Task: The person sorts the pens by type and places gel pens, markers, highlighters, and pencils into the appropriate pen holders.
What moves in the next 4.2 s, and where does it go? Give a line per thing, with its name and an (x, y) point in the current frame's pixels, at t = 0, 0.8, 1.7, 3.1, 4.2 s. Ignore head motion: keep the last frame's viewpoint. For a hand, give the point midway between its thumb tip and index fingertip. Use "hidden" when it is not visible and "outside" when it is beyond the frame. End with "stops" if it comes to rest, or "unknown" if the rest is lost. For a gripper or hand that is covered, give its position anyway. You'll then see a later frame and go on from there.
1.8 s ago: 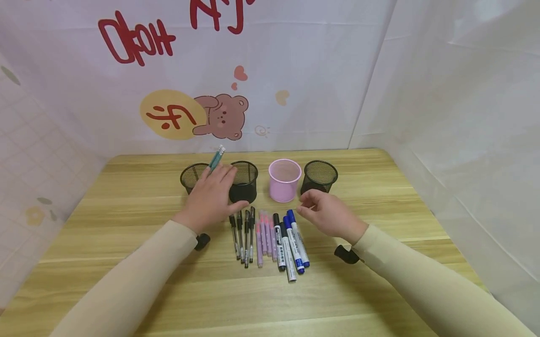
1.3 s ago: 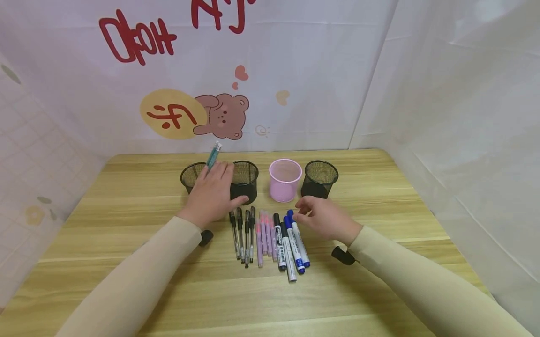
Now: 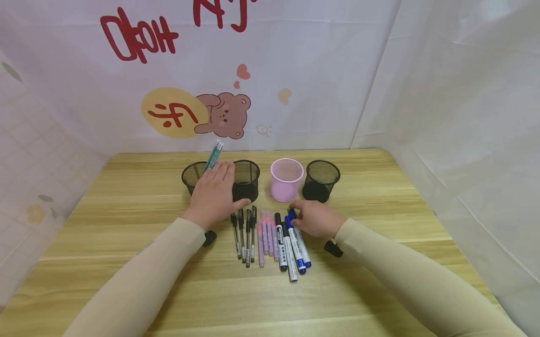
white marker with blue cap: (300, 239) (307, 240) (306, 243) (299, 228) (282, 205)
right hand: (291, 217) (298, 220) (297, 223) (293, 206) (288, 184)

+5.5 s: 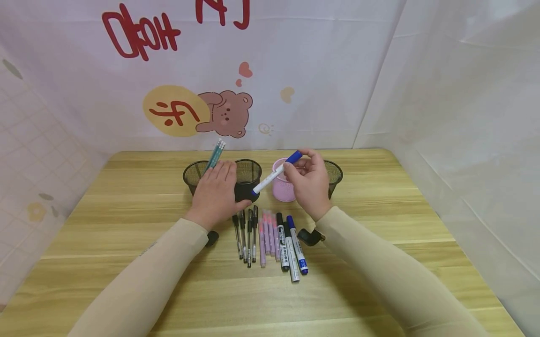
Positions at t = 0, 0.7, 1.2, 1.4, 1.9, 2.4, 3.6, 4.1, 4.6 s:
white marker with blue cap: (277, 172) (273, 163) (269, 165) (267, 167) (264, 169) (261, 171) (252, 176) stops
right hand: (292, 158) (290, 151) (285, 153) (283, 155) (279, 157) (274, 159) (260, 172) (262, 174) (270, 183)

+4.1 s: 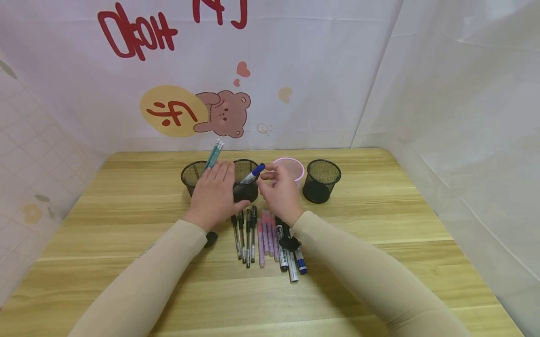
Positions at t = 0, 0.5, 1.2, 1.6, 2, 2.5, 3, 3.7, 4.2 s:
white marker with blue cap and blue band: (298, 253) (298, 253) (298, 253) (298, 253) (297, 245) (299, 244) stops
right hand: (261, 174) (268, 183) (282, 208) (287, 219) (288, 226) (291, 225) stops

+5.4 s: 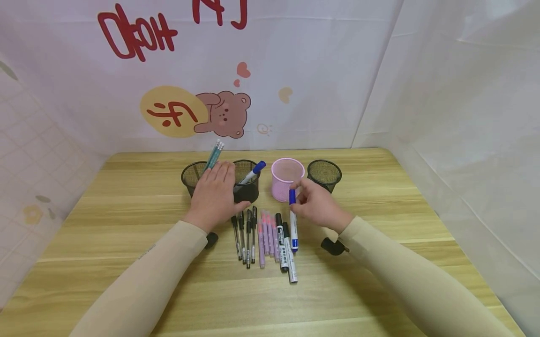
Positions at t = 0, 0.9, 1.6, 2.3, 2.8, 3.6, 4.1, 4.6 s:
white marker with blue cap and blue band: (294, 221) (283, 200) (278, 191) (278, 174) (277, 166) (269, 168) (263, 170) (258, 173)
right hand: (292, 202) (290, 183) (290, 174) (293, 162) (293, 156) (283, 159) (277, 162) (270, 166)

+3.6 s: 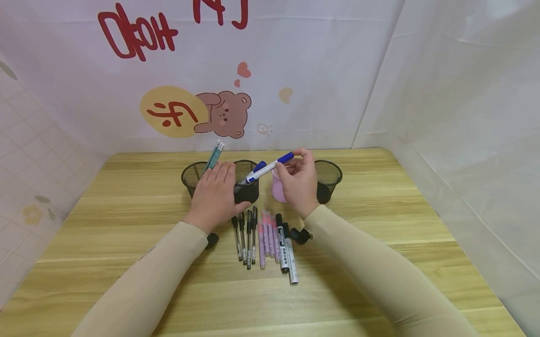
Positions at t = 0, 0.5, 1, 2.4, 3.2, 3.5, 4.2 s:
white marker with blue cap and blue band: (270, 168) (264, 170) (258, 173) (252, 178) stops
right hand: (284, 159) (278, 162) (271, 166) (265, 172) (272, 178) (273, 188) (285, 229)

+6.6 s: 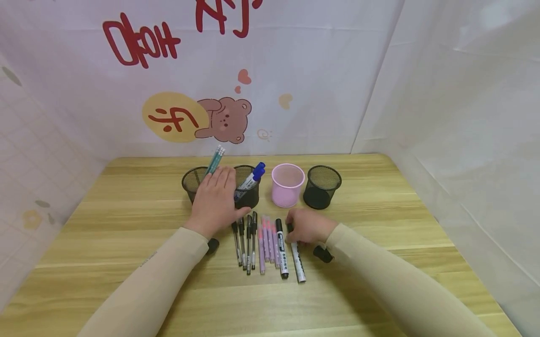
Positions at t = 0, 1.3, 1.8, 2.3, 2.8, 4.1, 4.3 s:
white marker with black cap: (296, 254) (296, 248) (293, 238) (288, 229) (282, 210) (277, 175) (276, 170)
right hand: (288, 236) (290, 229) (290, 218) (288, 209) (290, 192) (295, 163) (295, 160)

